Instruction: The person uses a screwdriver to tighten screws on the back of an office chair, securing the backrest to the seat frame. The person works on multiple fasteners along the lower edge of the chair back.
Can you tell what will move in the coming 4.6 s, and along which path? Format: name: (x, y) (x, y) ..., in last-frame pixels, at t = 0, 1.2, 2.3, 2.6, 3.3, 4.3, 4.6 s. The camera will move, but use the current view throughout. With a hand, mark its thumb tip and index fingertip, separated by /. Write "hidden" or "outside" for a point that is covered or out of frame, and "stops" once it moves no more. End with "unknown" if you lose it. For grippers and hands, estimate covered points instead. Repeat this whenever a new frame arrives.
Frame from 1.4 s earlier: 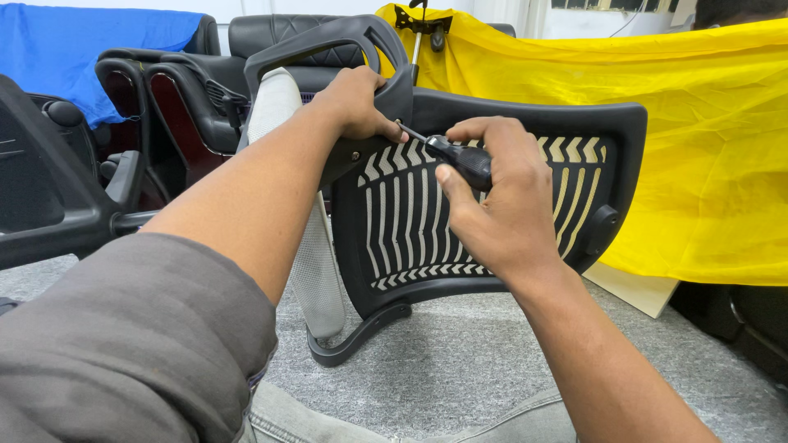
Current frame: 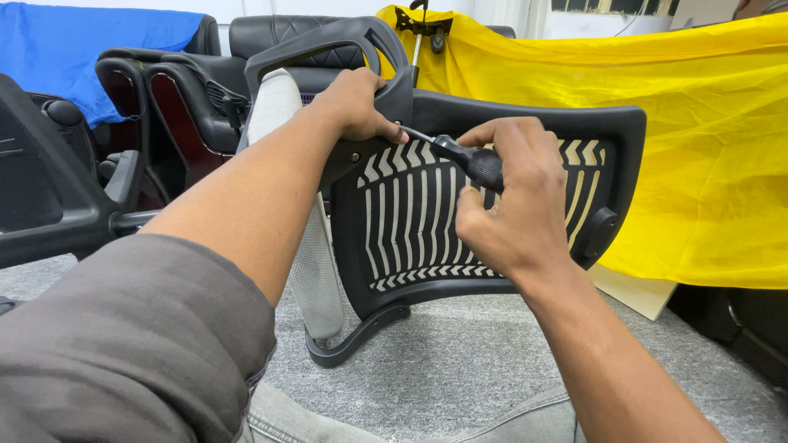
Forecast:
right hand: (482, 187)/(475, 153) (488, 180)/(478, 144) (474, 181)/(486, 150) (463, 163)/(482, 158) (467, 178)/(473, 148) (468, 176)/(483, 154) (482, 189)/(461, 152)

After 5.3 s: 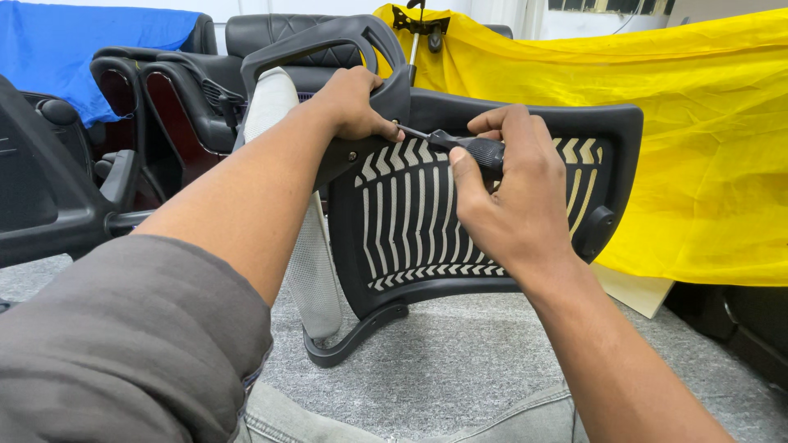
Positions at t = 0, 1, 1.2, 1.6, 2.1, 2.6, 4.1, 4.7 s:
right hand: (461, 153)/(478, 131) (460, 167)/(463, 145) (461, 172)/(453, 141) (470, 178)/(463, 146) (471, 172)/(481, 150) (471, 155)/(488, 138) (484, 185)/(488, 148) (471, 182)/(452, 150)

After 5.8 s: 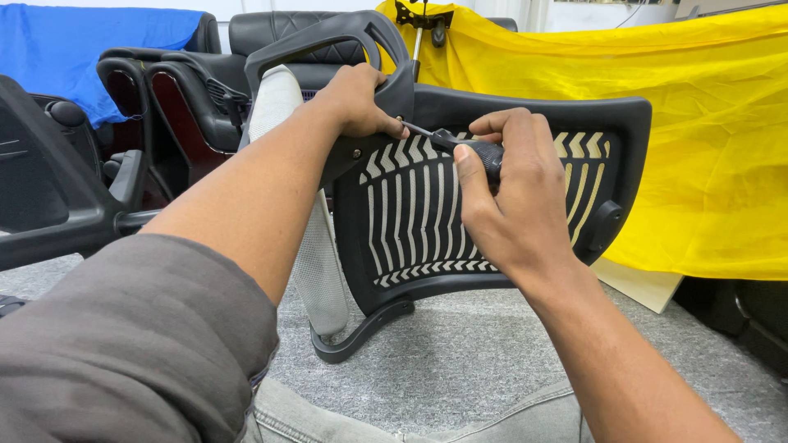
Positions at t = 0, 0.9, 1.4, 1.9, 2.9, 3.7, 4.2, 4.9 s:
black-handled screwdriver: (453, 144) (441, 161) (449, 148) (453, 153) (453, 150) (454, 151) (448, 153) (450, 157)
right hand: (467, 155)/(479, 133) (459, 193)/(441, 174) (460, 182)/(456, 152) (457, 180)/(460, 152) (462, 174)/(472, 151) (466, 175)/(464, 141) (465, 179)/(439, 154) (474, 186)/(456, 150)

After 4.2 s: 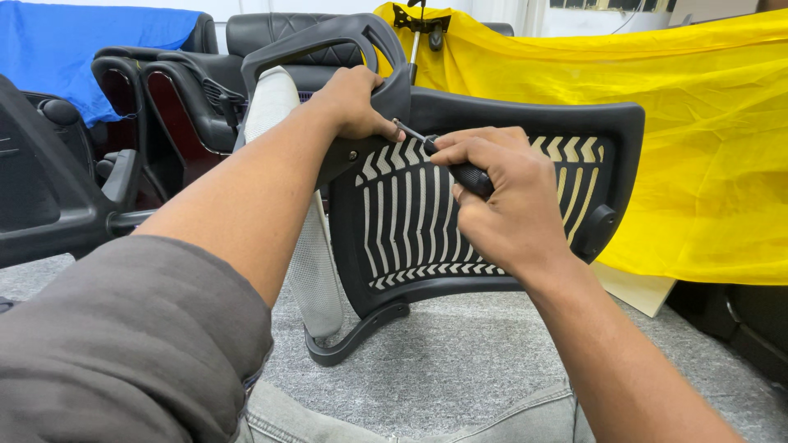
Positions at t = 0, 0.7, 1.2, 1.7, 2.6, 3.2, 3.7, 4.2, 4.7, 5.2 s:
right hand: (462, 182)/(436, 157) (471, 189)/(454, 154) (471, 203)/(445, 167) (467, 143)/(471, 162) (448, 181)/(448, 155) (469, 196)/(445, 182) (450, 180)/(459, 161) (453, 193)/(461, 172) (457, 207)/(458, 169) (457, 183)/(453, 146)

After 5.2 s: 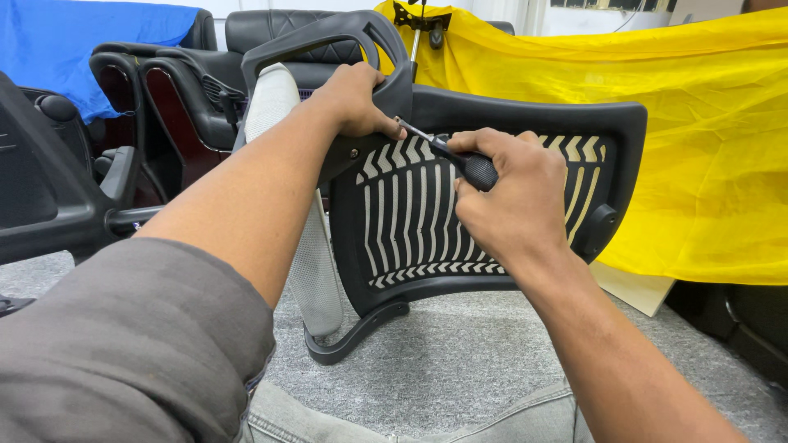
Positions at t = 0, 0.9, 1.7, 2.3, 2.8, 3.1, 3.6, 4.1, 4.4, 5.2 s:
black-handled screwdriver: (449, 153) (448, 161) (450, 226) (452, 249) (444, 269) (441, 270) (445, 267) (445, 265) (444, 266) (449, 276)
office chair with slotted black back and grey seat: (394, 212) (393, 211) (391, 213) (384, 188) (381, 176) (383, 166) (384, 150) (394, 144) (393, 146) (395, 154)
left hand: (400, 138)/(376, 80) (397, 139)/(375, 83) (388, 148)/(373, 92) (397, 244)/(396, 235) (371, 285)/(350, 270) (373, 277)/(352, 270) (368, 264)/(349, 254) (380, 261)/(357, 251) (378, 248)/(356, 258) (392, 266)/(370, 276)
right hand: (459, 181)/(455, 144) (455, 185)/(451, 153) (449, 244)/(455, 231) (458, 264)/(451, 262) (455, 276)/(444, 279) (451, 278)/(441, 279) (454, 275)/(446, 274) (456, 275)/(446, 273) (454, 274)/(445, 274) (459, 286)/(451, 286)

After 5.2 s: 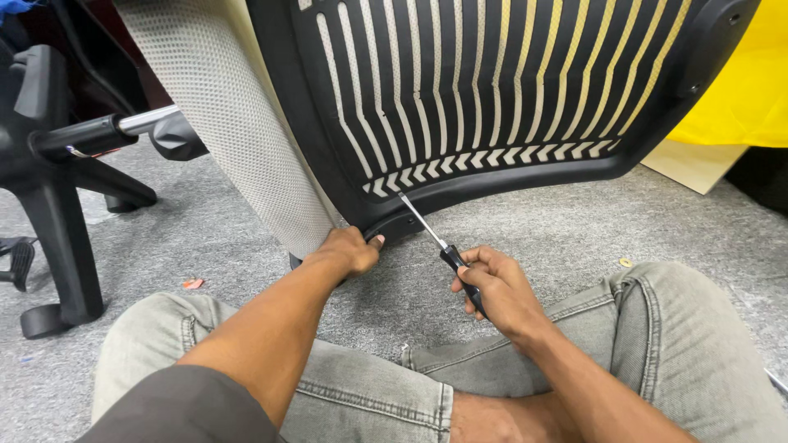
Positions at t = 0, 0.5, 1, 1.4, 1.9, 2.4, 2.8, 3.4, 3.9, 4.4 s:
black-handled screwdriver: (452, 256) (459, 257) (458, 264) (463, 261) (456, 254) (445, 287) (445, 297) (449, 300) (409, 223) (401, 191)
office chair with slotted black back and grey seat: (373, 80) (393, 88) (392, 84) (387, 89) (383, 92) (389, 91) (382, 84) (380, 78) (352, 30) (335, 9)
left hand: (379, 236)/(354, 247) (393, 249)/(362, 247) (402, 257)/(374, 256) (393, 267)/(370, 263) (403, 277)/(361, 265) (400, 277)/(361, 264) (388, 267)/(347, 260) (367, 290)/(343, 258) (344, 291)/(330, 255) (352, 222)/(317, 187)
right hand: (464, 271)/(454, 268) (464, 284)/(463, 267) (465, 294)/(461, 277) (468, 289)/(470, 270) (461, 283)/(462, 263) (449, 316)/(444, 294) (459, 322)/(447, 310) (462, 325)/(447, 311) (407, 238)/(412, 258) (386, 207)/(403, 227)

